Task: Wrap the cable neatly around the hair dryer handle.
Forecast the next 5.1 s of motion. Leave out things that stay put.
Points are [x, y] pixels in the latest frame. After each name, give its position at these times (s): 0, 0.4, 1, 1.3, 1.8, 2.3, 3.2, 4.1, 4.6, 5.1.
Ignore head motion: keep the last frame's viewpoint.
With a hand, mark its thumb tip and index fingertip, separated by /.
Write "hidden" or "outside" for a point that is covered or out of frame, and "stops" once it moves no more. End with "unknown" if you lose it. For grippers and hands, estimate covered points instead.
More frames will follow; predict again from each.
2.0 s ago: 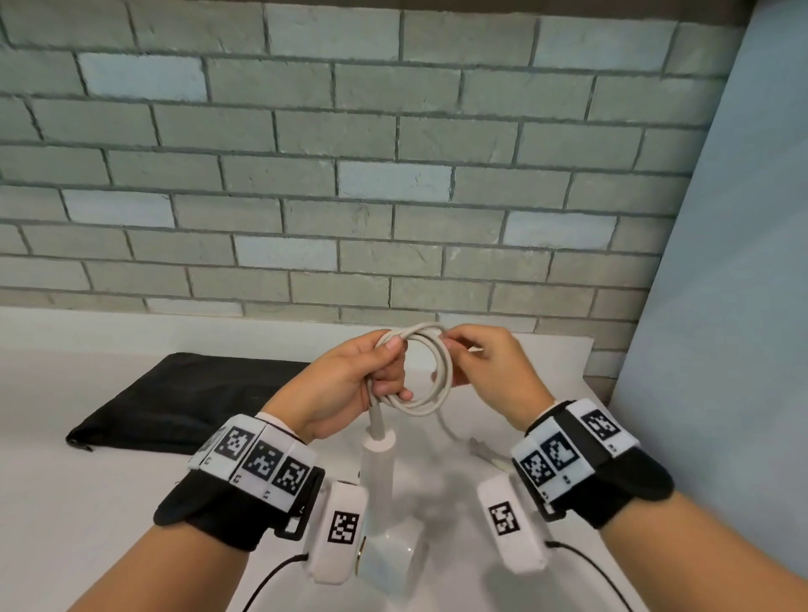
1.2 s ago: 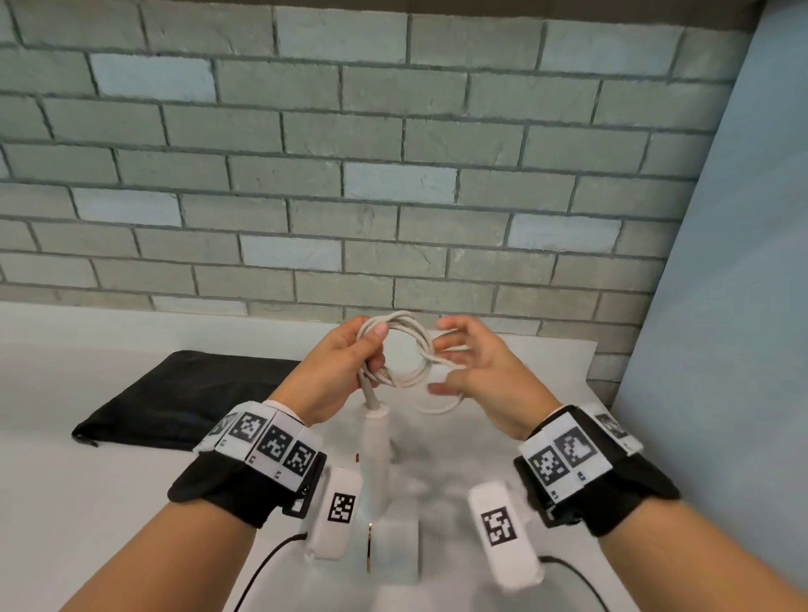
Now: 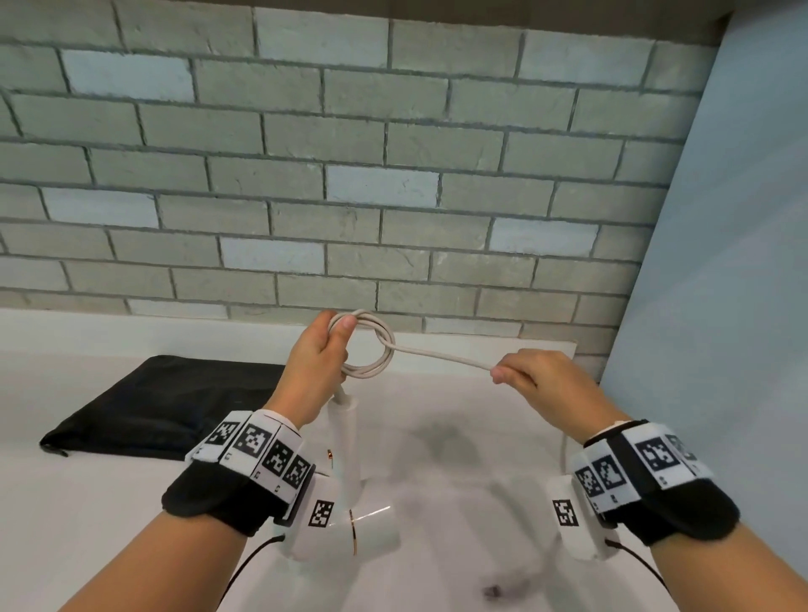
white hair dryer with cord: [346, 448] [355, 453] [371, 461] [381, 459] [384, 461] [382, 452] [363, 432] [381, 459] [386, 459] [388, 458]
left hand: [351, 312]/[357, 332] [369, 319]/[374, 342] [372, 320]/[378, 351] [386, 325]/[400, 353] [387, 321]/[404, 334] [384, 315]/[397, 331] [365, 302]/[378, 319] [414, 324]/[413, 362] [420, 331]/[422, 358] [422, 325]/[428, 359]
right hand: [492, 367]/[494, 380] [419, 360]/[410, 353] [427, 357]/[406, 358] [415, 361]/[412, 350] [427, 337]/[417, 331] [416, 380]/[407, 362] [469, 358]/[441, 363] [423, 413]/[432, 430] [445, 327]/[429, 369] [441, 359]/[436, 353]

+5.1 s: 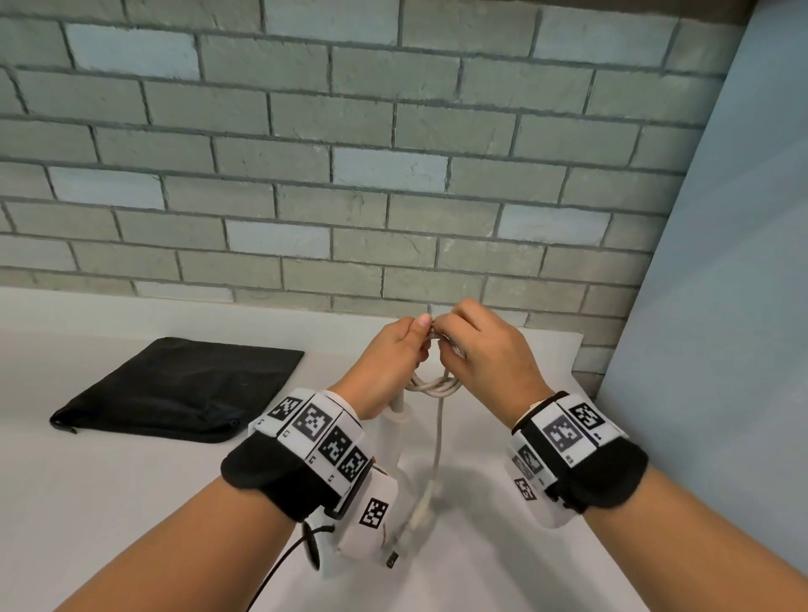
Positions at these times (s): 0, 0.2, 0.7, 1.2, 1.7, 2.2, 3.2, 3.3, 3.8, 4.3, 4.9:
white hair dryer with cord: [391, 442] [393, 445] [383, 438] [365, 434] [375, 446] [373, 449] [382, 460] [388, 456] [381, 443] [375, 431] [405, 451]
left hand: [428, 310]/[433, 344] [432, 313]/[437, 350] [409, 299]/[415, 327] [388, 297]/[385, 320] [441, 331]/[427, 338] [424, 316]/[411, 335] [431, 312]/[416, 326] [436, 313]/[419, 327] [426, 308]/[413, 316] [407, 303]/[404, 325] [409, 311]/[418, 336]
right hand: [447, 344]/[442, 339] [448, 365]/[450, 349] [419, 366]/[437, 374] [449, 350]/[445, 358] [486, 271]/[483, 282] [451, 338]/[427, 351] [458, 351]/[457, 330] [461, 347]/[463, 336] [475, 327]/[467, 310] [464, 358]/[458, 370] [449, 365]/[433, 370]

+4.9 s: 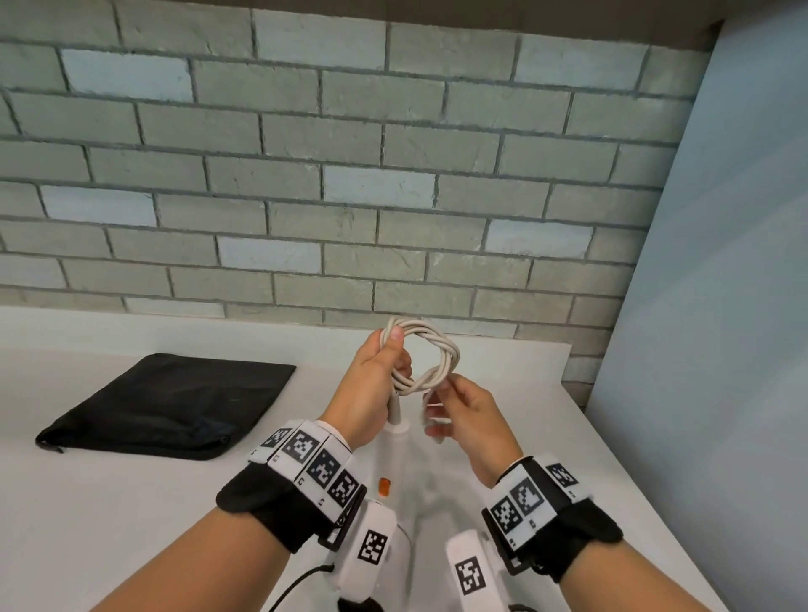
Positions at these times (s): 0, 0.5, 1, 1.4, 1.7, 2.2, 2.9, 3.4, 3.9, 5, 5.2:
white hair dryer with cord: [394, 464] [395, 470] [402, 465] [392, 454] [382, 455] [392, 469] [384, 463] [389, 464] [411, 468] [393, 464] [388, 463]
left hand: [397, 325]/[406, 349] [411, 322]/[418, 337] [414, 325]/[425, 335] [387, 313]/[399, 329] [390, 314]/[401, 328] [407, 324]/[415, 352] [402, 327]/[418, 345] [398, 325]/[421, 338] [414, 317]/[445, 345] [412, 317]/[409, 320] [408, 318]/[405, 317]
right hand: [437, 377]/[421, 383] [434, 347]/[413, 336] [425, 353]/[426, 332] [435, 369]/[436, 360] [455, 369]/[446, 385] [406, 405]/[400, 394] [415, 397]/[409, 347] [423, 392]/[411, 367] [427, 354]/[422, 338] [430, 357]/[434, 327] [426, 363]/[429, 337]

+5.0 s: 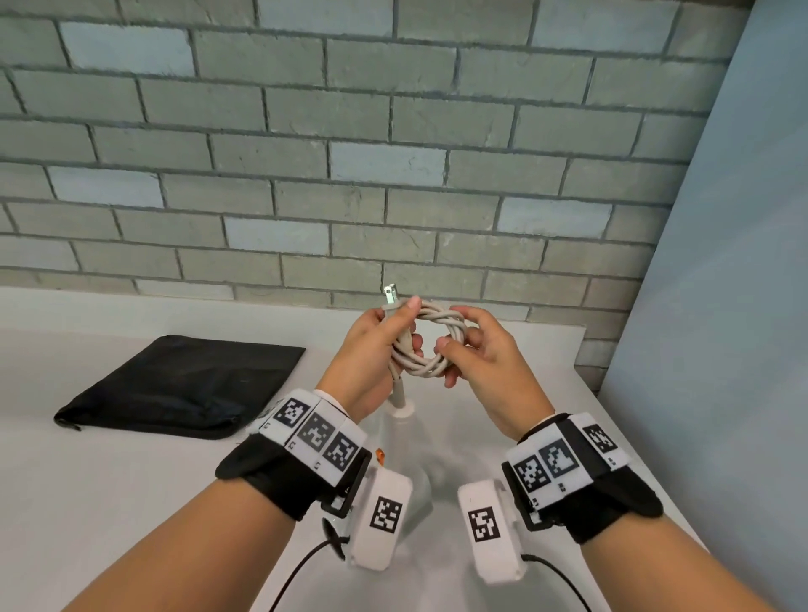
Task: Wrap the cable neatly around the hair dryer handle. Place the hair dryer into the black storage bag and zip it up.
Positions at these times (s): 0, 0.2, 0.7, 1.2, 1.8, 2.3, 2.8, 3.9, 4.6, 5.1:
white hair dryer with cord: [399, 448] [394, 447] [342, 479] [367, 482] [334, 480] [334, 480] [334, 480] [350, 479] [225, 480] [210, 443]
black zippered storage bag: [183, 385] [183, 385] [183, 385] [183, 385] [183, 385] [180, 395] [211, 415] [223, 428] [205, 435] [213, 432]
left hand: [420, 297]/[418, 301] [416, 299]/[413, 298] [341, 321]/[351, 335] [332, 437]/[333, 453] [266, 416]/[238, 420] [247, 423]/[249, 416] [253, 394]/[271, 410] [219, 442]/[247, 394] [220, 473]/[261, 406] [194, 459]/[229, 409]
right hand: [439, 339]/[444, 308] [434, 345]/[438, 318] [352, 469]/[351, 417] [391, 477]/[370, 465] [379, 468]/[365, 443] [329, 437]/[323, 425] [313, 371]/[313, 380] [363, 499]/[341, 465] [278, 507]/[212, 509] [281, 447]/[246, 422]

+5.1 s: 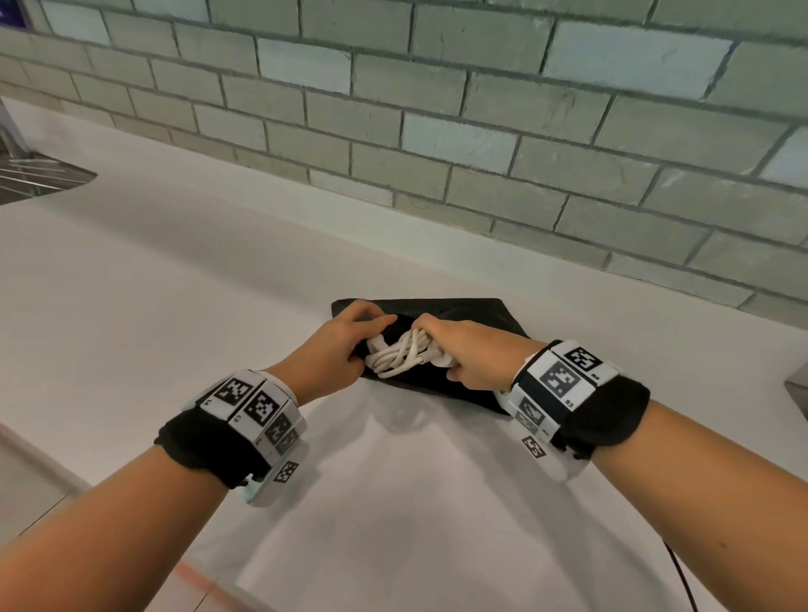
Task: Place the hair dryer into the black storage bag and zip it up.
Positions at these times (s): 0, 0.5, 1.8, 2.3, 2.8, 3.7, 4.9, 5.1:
white hair dryer with cord: [423, 351] [407, 340] [419, 350] [464, 372] [509, 394] [523, 440] hidden hidden
black zippered storage bag: [439, 343] [432, 336] [440, 331] [438, 344] [444, 344] [470, 359] [484, 370] [483, 371]
left hand: [359, 352]/[394, 315] [349, 327]/[372, 330] [380, 360]/[412, 315] [355, 397]/[399, 390] [360, 401]/[389, 397] [491, 397]/[480, 401] [498, 433]/[489, 432] [456, 408]/[445, 409]
right hand: [443, 369]/[412, 333] [427, 360]/[416, 330] [416, 371]/[420, 353] [454, 407]/[459, 405] [498, 384]/[497, 339] [545, 413]/[536, 413] [537, 422]/[541, 395] [544, 445]/[542, 402]

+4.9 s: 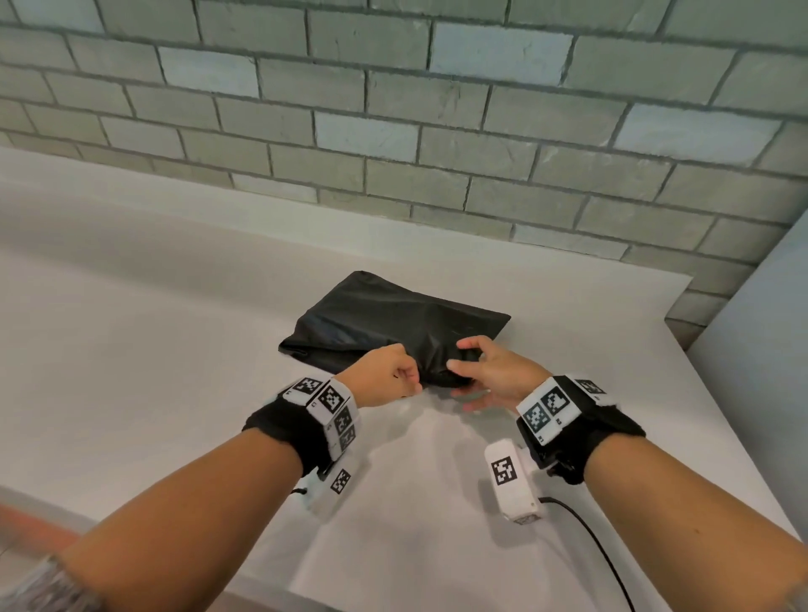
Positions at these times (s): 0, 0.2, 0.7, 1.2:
left hand: [418, 385]/[411, 387] [382, 372]/[374, 375] [257, 357]/[249, 361] [446, 357]/[440, 324]
right hand: [449, 371]/[452, 349] [458, 390]/[455, 355] [478, 396]/[474, 368] [452, 364]/[444, 348]

